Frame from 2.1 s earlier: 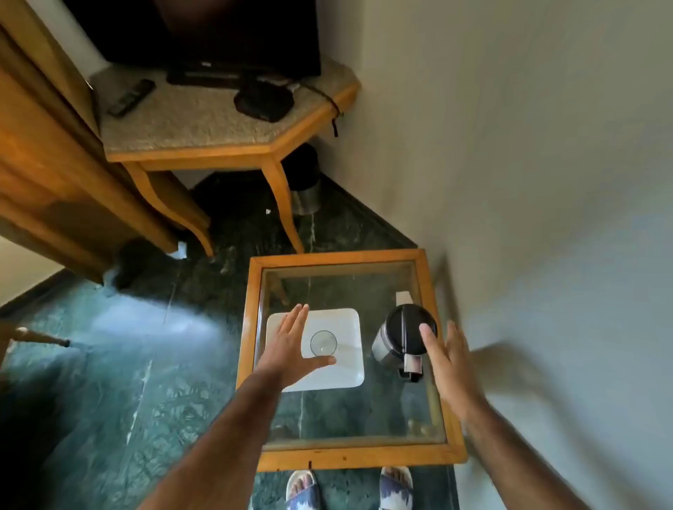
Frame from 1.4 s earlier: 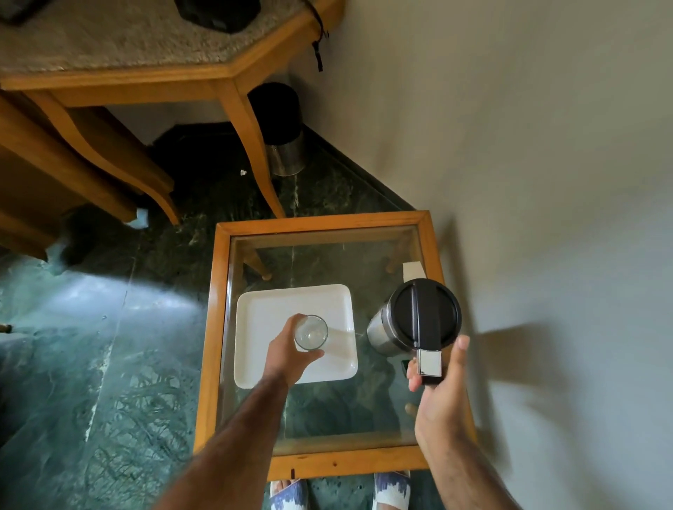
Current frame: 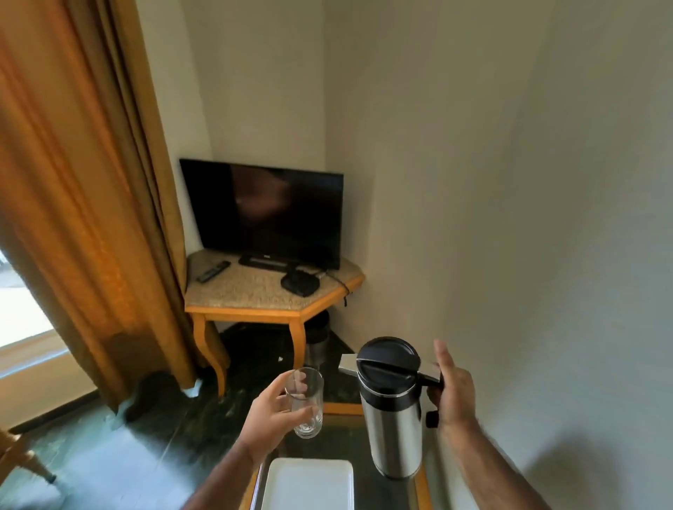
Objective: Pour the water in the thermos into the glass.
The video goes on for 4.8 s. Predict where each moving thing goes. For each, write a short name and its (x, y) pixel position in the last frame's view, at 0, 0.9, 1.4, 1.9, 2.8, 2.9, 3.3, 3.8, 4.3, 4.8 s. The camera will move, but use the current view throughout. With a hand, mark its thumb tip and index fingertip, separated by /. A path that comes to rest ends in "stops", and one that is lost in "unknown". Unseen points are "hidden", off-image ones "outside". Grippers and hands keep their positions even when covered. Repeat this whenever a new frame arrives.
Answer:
clear drinking glass: (306, 403) (314, 349) (319, 346) (318, 343) (316, 344) (316, 346) stops
steel thermos with black lid: (392, 410) (410, 339) (421, 325) (418, 311) (406, 296) (405, 295) (399, 291) (396, 286) stops
left hand: (318, 415)/(309, 380) (335, 349)/(323, 314) (336, 348)/(323, 313) (336, 347)/(326, 312) (333, 351)/(319, 309) (334, 351)/(317, 311) (331, 354)/(317, 315) stops
right hand: (438, 342)/(421, 380) (425, 224)/(436, 279) (399, 225)/(453, 261) (373, 221)/(429, 247) (345, 225)/(395, 231) (341, 227)/(390, 231) (330, 226)/(377, 230) (327, 227)/(375, 222) stops

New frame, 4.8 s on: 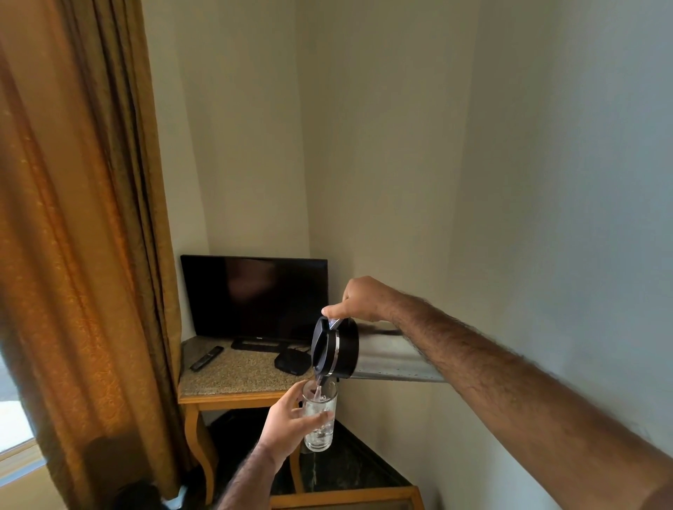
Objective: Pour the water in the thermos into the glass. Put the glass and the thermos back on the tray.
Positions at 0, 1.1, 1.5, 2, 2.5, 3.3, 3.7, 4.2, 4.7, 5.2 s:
clear drinking glass: (320, 415) (319, 417) (319, 419) (319, 422) (318, 427) (317, 484) outside outside outside outside
steel thermos with black lid: (380, 354) (379, 362) (379, 364) (385, 376) (381, 401) (399, 466) (406, 505) outside outside outside
left hand: (333, 420)/(322, 388) (333, 419)/(317, 385) (333, 420)/(317, 386) (334, 423)/(317, 390) (329, 431)/(316, 398) (333, 497)/(313, 466) outside outside outside outside
right hand: (325, 313)/(358, 309) (324, 316)/(356, 315) (323, 317)/(357, 318) (336, 315)/(370, 325) (359, 311)/(380, 348) (429, 437)/(420, 431) (432, 491)/(427, 501) outside outside outside

